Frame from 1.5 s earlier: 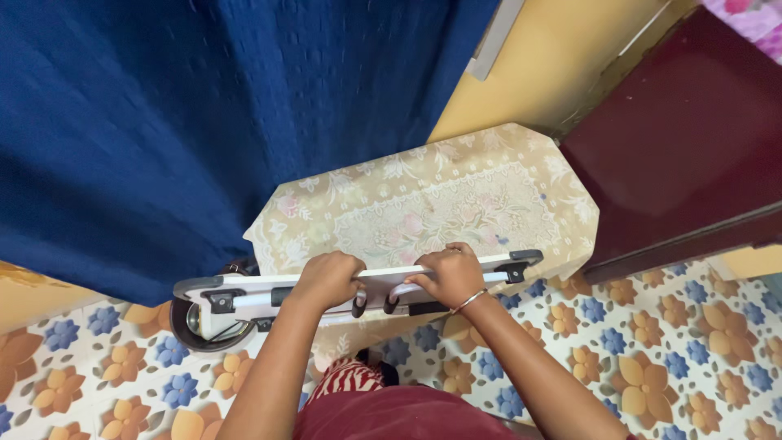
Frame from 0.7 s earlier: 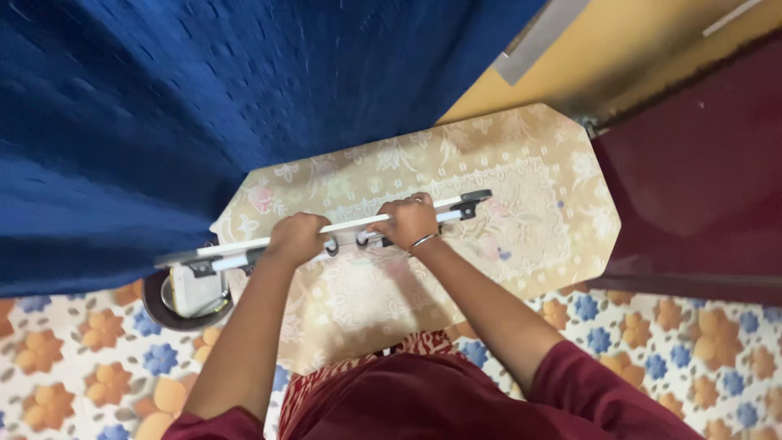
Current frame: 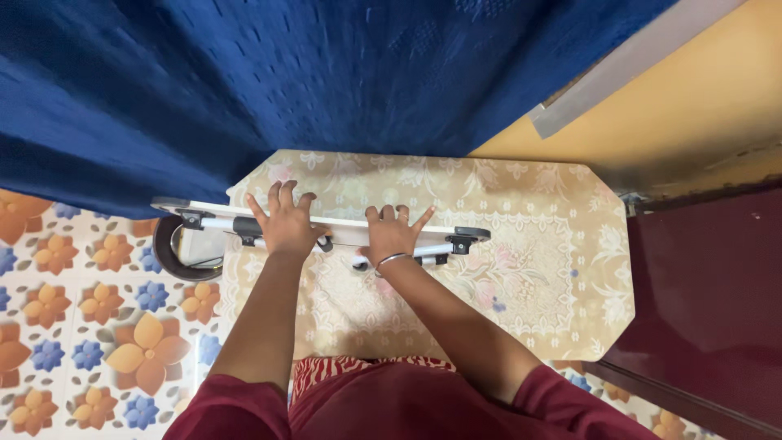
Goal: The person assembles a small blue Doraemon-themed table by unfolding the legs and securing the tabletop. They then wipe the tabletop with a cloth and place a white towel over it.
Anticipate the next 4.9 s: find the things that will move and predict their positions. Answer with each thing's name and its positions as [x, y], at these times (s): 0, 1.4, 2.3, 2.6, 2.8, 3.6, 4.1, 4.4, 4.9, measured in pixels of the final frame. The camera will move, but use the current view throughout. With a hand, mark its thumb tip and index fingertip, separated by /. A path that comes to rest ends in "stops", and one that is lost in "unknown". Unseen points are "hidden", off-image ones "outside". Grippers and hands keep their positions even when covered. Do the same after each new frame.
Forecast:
blue Doraemon folding table: [330, 232] [323, 234] [329, 219] [341, 225] [348, 232] [348, 237] stops
left hand: [326, 235]/[311, 199] [296, 246]/[220, 231] [186, 279]/[190, 253] [259, 263]/[249, 224] [337, 236]/[349, 209] [364, 226]/[356, 214] [359, 228]/[358, 219] [344, 229]/[353, 224] [342, 231]/[353, 225]
right hand: [360, 253]/[371, 212] [357, 232]/[346, 227] [370, 222]/[358, 213] [379, 227]/[366, 218] [382, 228]/[369, 217] [426, 332]/[441, 333] [473, 314]/[487, 266] [485, 311]/[489, 271] [470, 280]/[493, 250]

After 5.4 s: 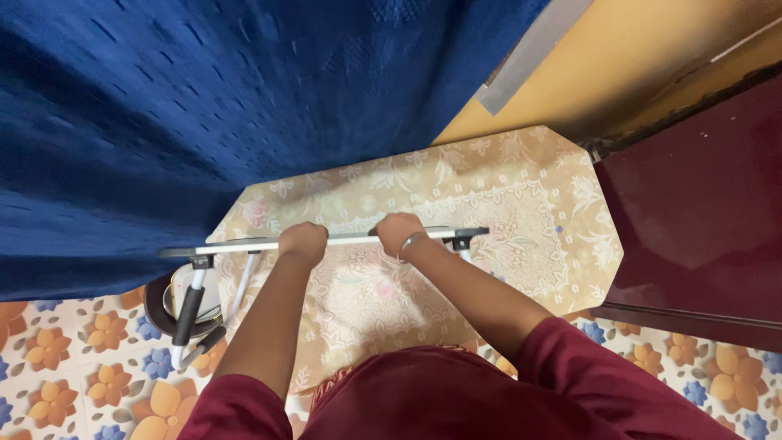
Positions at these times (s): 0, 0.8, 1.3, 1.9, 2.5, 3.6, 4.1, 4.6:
blue Doraemon folding table: [336, 242] [318, 200] [301, 203] [328, 246] [330, 270] [305, 286] [330, 260] [324, 252]
left hand: [315, 242]/[324, 240] [308, 225]/[315, 202] [308, 241]/[318, 214] [323, 326]/[334, 272] [345, 324]/[329, 269] [429, 202]/[429, 191] [418, 178]/[415, 173] [416, 171]/[415, 159]
right hand: [392, 239]/[374, 235] [372, 212]/[352, 204] [375, 225]/[349, 213] [381, 319]/[362, 283] [427, 241]/[456, 221] [434, 306]/[429, 317] [446, 284]/[434, 288] [445, 272]/[434, 273]

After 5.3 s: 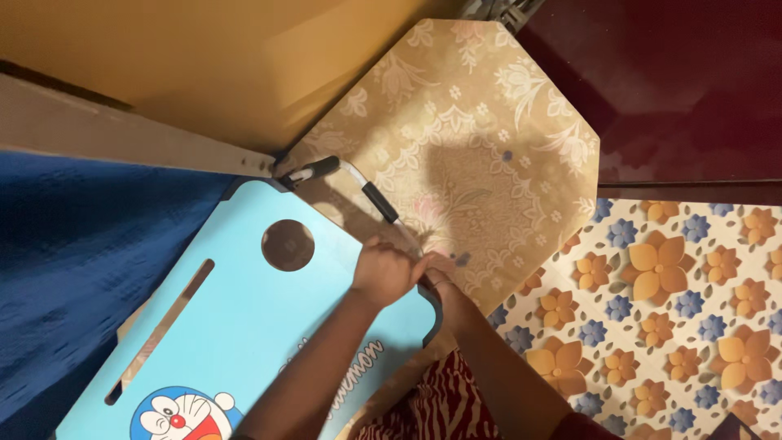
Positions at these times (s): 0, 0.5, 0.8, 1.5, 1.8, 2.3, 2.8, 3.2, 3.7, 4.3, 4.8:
blue Doraemon folding table: [250, 342] [241, 348] [258, 339] [250, 368] [247, 362] [256, 344] [224, 336] [218, 340] [231, 331] [227, 369] [277, 331]
left hand: [424, 263]/[396, 275] [407, 261]/[389, 279] [412, 254]/[396, 266] [220, 372]/[197, 354] outside [258, 404]/[277, 399] [252, 404]/[266, 403] [248, 399]/[263, 395] [251, 398]/[262, 391] [186, 434]/[179, 429] [232, 419]/[189, 435]
right hand: [423, 269]/[408, 275] [411, 269]/[407, 277] [419, 265]/[413, 273] [313, 280]/[306, 262] [230, 416]/[207, 384] outside outside outside outside outside/[166, 436] [399, 285]/[410, 244]

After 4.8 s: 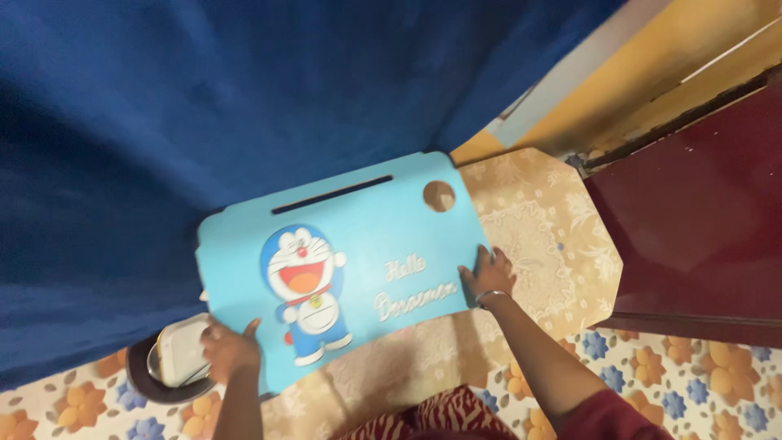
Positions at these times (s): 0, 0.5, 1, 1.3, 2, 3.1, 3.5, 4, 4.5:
blue Doraemon folding table: [346, 263] [331, 273] [363, 249] [360, 238] [363, 234] [376, 230] [433, 260] [359, 258] [342, 303]
left hand: [258, 324]/[208, 321] [393, 290]/[336, 291] [493, 241]/[431, 212] [476, 234]/[441, 184] [479, 230]/[438, 178] [467, 204]/[452, 129] [370, 268]/[342, 147] [356, 282]/[329, 180] [321, 294]/[288, 227]
right hand: [458, 271]/[478, 245] [460, 276]/[454, 276] [473, 281]/[465, 262] [472, 269]/[458, 260] [451, 292]/[452, 286] [452, 308]/[454, 307] [436, 343]/[434, 341] [430, 349]/[438, 340] [448, 371]/[453, 355]

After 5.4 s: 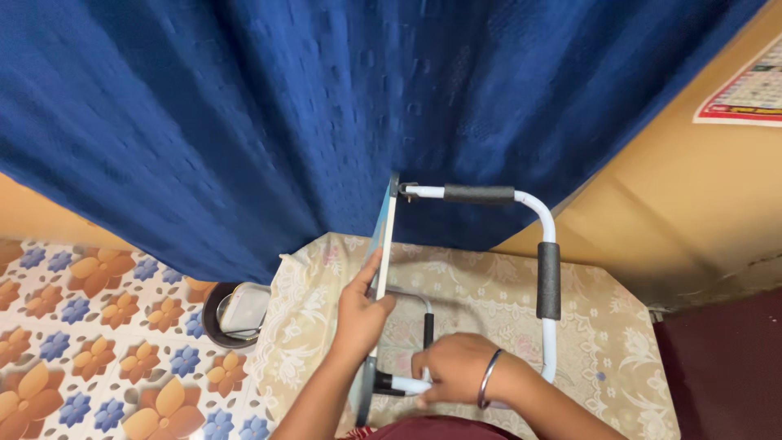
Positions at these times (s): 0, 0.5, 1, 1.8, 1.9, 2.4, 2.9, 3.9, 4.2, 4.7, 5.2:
blue Doraemon folding table: [376, 287] [378, 292] [404, 284] [387, 240] [389, 237] [397, 248] [391, 278] [391, 296] [395, 304] [387, 314] [390, 295]
left hand: [390, 301]/[381, 250] [429, 291]/[414, 251] [362, 295]/[364, 280] [265, 378]/[333, 368] [247, 363]/[315, 355] [248, 299]/[264, 289] [262, 315]/[278, 302] [264, 338]/[276, 327] [238, 368]/[248, 364] [383, 373]/[361, 342] [530, 343]/[525, 308]
right hand: [423, 401]/[427, 376] [425, 322]/[418, 299] [427, 313]/[420, 302] [468, 236]/[453, 229] [481, 237]/[465, 228] [529, 280]/[509, 267] [520, 321]/[509, 305] [527, 344]/[519, 333] [533, 353]/[525, 338] [513, 355]/[513, 342] [509, 380]/[498, 388]

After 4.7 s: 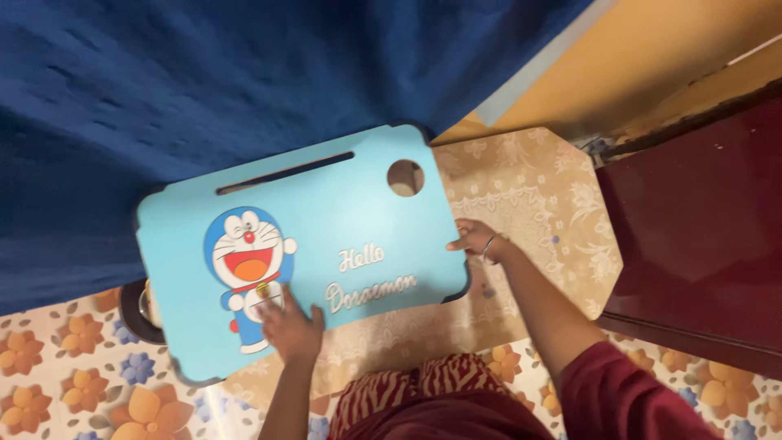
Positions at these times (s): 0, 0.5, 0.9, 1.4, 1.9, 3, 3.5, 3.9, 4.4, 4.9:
blue Doraemon folding table: [303, 244] [298, 226] [295, 231] [310, 211] [306, 216] [312, 229] [293, 224] [309, 218] [298, 220] [317, 208]
left hand: [316, 307]/[282, 284] [460, 237]/[451, 200] [450, 228]/[438, 174] [456, 228]/[453, 176] [455, 232]/[455, 182] [452, 236]/[458, 191] [441, 239]/[443, 193] [451, 218]/[454, 170] [469, 212]/[458, 173] [374, 229]/[346, 197]
right hand: [448, 245]/[447, 228] [449, 263]/[441, 271] [424, 249]/[416, 253] [446, 259]/[445, 262] [444, 261]/[440, 261] [415, 179]/[420, 169] [432, 249]/[443, 239] [451, 229]/[457, 226] [459, 227]/[462, 220] [423, 216]/[429, 190]

